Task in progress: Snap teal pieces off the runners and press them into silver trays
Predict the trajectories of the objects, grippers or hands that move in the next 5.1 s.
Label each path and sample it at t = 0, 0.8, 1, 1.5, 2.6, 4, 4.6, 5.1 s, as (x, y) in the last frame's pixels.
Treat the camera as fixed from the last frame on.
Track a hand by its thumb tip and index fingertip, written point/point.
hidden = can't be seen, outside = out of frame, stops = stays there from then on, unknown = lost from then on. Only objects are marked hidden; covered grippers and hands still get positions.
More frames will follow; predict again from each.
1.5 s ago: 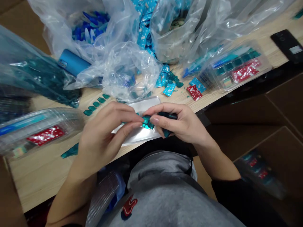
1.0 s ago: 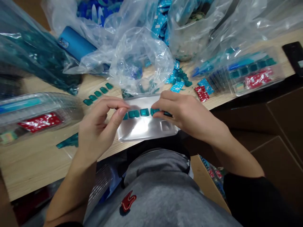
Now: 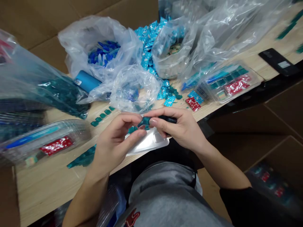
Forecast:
clear plastic blister tray: (144, 136) (144, 136) (144, 136) (144, 136) (144, 136) (144, 136) (137, 134) (133, 133)
handful of teal pieces: (166, 120) (169, 119) (172, 119) (174, 122) (166, 127) (185, 121) (178, 138) (179, 139)
left hand: (143, 126)/(143, 124) (151, 131)/(158, 125) (150, 130)/(160, 126) (146, 126)/(148, 125) (149, 121)/(152, 115) (139, 146)/(141, 153) (128, 148)/(132, 152) (138, 150)/(137, 150)
right hand: (144, 121)/(144, 120) (149, 118)/(155, 121) (150, 117)/(154, 123) (153, 123)/(146, 123) (160, 119)/(157, 123) (168, 122)/(164, 112) (163, 148)/(157, 130) (167, 143)/(162, 141)

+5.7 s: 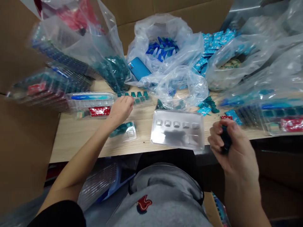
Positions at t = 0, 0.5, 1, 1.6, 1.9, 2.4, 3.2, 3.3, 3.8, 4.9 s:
handful of teal pieces: (225, 139) (196, 130) (197, 135) (215, 135) (207, 134) (200, 137) (200, 138) (205, 135) (224, 134) (231, 143)
teal plastic piece: hidden hidden (186, 126) (159, 123) stops
teal plastic piece: hidden hidden hidden hidden hidden (185, 135) (179, 135) (170, 124) (169, 124) (167, 124)
left hand: (131, 106)/(131, 108) (177, 128)/(184, 124) (188, 131)/(195, 122) (159, 125)/(163, 123) (160, 124)/(166, 119) (181, 136)/(189, 132) (177, 136)/(184, 131) (172, 127)/(177, 121) (166, 126)/(172, 125) (175, 125)/(176, 125)
right hand: (228, 122)/(221, 126) (204, 107)/(194, 108) (201, 111)/(190, 115) (217, 114)/(211, 120) (212, 111)/(201, 113) (201, 115)/(189, 113) (188, 130)/(182, 130) (195, 125)/(189, 125) (215, 119)/(210, 118) (235, 115)/(218, 116)

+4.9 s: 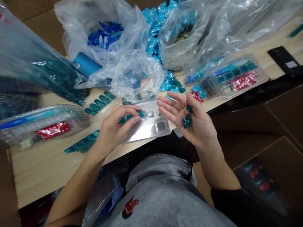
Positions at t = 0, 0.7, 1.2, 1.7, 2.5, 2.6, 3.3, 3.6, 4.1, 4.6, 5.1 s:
handful of teal pieces: (187, 116) (172, 117) (169, 128) hidden hidden hidden hidden hidden hidden hidden hidden
teal plastic piece: hidden hidden (151, 103) (141, 113) (150, 114) stops
teal plastic piece: hidden hidden hidden hidden hidden hidden (155, 127) (156, 124) (156, 134) (180, 104) (161, 111)
left hand: (137, 117)/(137, 116) (157, 112)/(161, 104) (147, 106)/(155, 102) (138, 120)/(142, 116) (141, 159)/(146, 155) (141, 158)/(145, 154) (151, 126)/(157, 120) (145, 129)/(149, 119) (146, 135)/(151, 133) (154, 79)/(157, 77) (130, 138)/(134, 135)
right hand: (185, 88)/(170, 94) (168, 91)/(149, 93) (156, 98)/(146, 101) (141, 115)/(136, 112) (148, 115)/(150, 115) (149, 116)/(150, 116) (162, 101)/(141, 99) (155, 135)/(155, 117) (151, 146)/(148, 130) (181, 106)/(175, 98) (160, 114)/(156, 113)

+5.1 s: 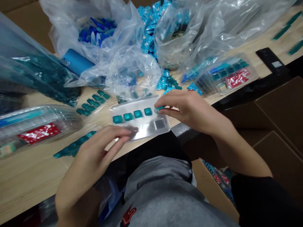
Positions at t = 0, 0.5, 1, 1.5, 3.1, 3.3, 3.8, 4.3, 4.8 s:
clear plastic blister tray: (141, 120) (141, 120) (146, 123) (117, 148) hidden (90, 102) stops
handful of teal pieces: hidden hidden hidden hidden (139, 83) (118, 59) (134, 69) (141, 70) (153, 95)
teal plastic piece: (117, 119) (117, 119) (117, 121) (88, 132) hidden hidden hidden hidden hidden
teal plastic piece: (128, 117) (128, 117) (129, 118) (99, 131) hidden hidden hidden hidden hidden
teal plastic piece: (138, 114) (138, 114) (139, 114) (115, 128) hidden hidden hidden hidden hidden
teal plastic piece: (148, 112) (148, 112) (150, 112) (130, 126) hidden hidden hidden hidden hidden
teal plastic piece: (160, 108) (158, 109) (162, 111) (144, 126) hidden hidden hidden hidden hidden
teal plastic piece: hidden hidden hidden hidden hidden hidden hidden (117, 55) (75, 117)
left hand: (128, 138)/(132, 134) (138, 138)/(141, 137) (136, 139)/(137, 144) (109, 161)/(125, 144) (142, 89)/(143, 89) (130, 64)/(130, 63) (128, 55)/(134, 57) (118, 61)/(119, 45) (76, 115)/(74, 100)
right hand: (159, 111)/(154, 111) (154, 112)/(153, 113) (166, 124)/(161, 106) (167, 145)/(163, 118) (161, 89)/(159, 82) (156, 42)/(145, 53) (129, 48)/(125, 50) (118, 44)/(119, 48) (132, 98)/(131, 101)

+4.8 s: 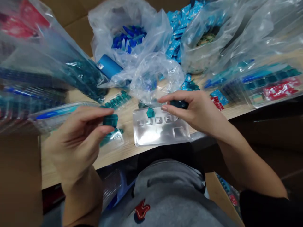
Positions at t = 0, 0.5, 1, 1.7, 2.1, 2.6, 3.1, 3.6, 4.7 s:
handful of teal pieces: (179, 105) (159, 112) (162, 109) (168, 114) (170, 121) (179, 111) (171, 123) (178, 126) (203, 104)
teal plastic piece: (110, 120) (135, 122) (137, 121) (140, 123) (140, 123) (140, 123) (140, 123) (140, 123) hidden
teal plastic piece: (151, 113) (151, 112) (152, 110) (147, 109) (147, 119) (148, 122) hidden hidden (164, 123)
left hand: (111, 118)/(113, 106) (139, 123)/(139, 118) (137, 124)/(140, 122) (147, 122)/(149, 103) (147, 126)/(155, 111) (146, 125)/(151, 118) (152, 118)/(160, 100) (157, 123)/(158, 119) (169, 111)/(179, 103)
right hand: (158, 106)/(156, 108) (152, 111)/(151, 117) (152, 114)/(153, 112) (145, 109)/(141, 110) (147, 116)/(148, 124) (158, 99)/(158, 110) (151, 99)/(150, 123) (157, 120)/(151, 125) (199, 74)/(186, 96)

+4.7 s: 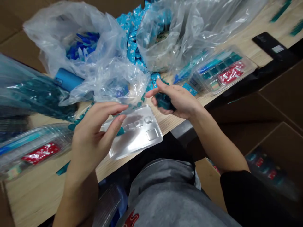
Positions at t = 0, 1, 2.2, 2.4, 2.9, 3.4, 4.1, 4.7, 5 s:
handful of teal pieces: (164, 101) (130, 124) (166, 86) (167, 86) (170, 89) (146, 112) (152, 112) (147, 112) (156, 106)
teal plastic piece: hidden (109, 123) (125, 117) (127, 125) (128, 125) hidden hidden hidden hidden
teal plastic piece: hidden hidden hidden hidden hidden hidden (129, 119) (136, 122) (137, 123)
left hand: (125, 117)/(132, 107) (106, 124)/(104, 116) (121, 120)/(126, 120) (125, 133)/(130, 131) (126, 134)/(136, 129) (145, 122)/(149, 110) (130, 120)/(127, 112) (130, 118)/(133, 118) (133, 121)/(139, 119)
right hand: (151, 73)/(147, 96) (108, 128)/(110, 123) (158, 85)/(156, 88) (157, 87)/(159, 89) (161, 73)/(157, 82) (128, 85)/(128, 105) (129, 115)/(133, 119) (140, 115)/(141, 121) (142, 109)/(142, 115)

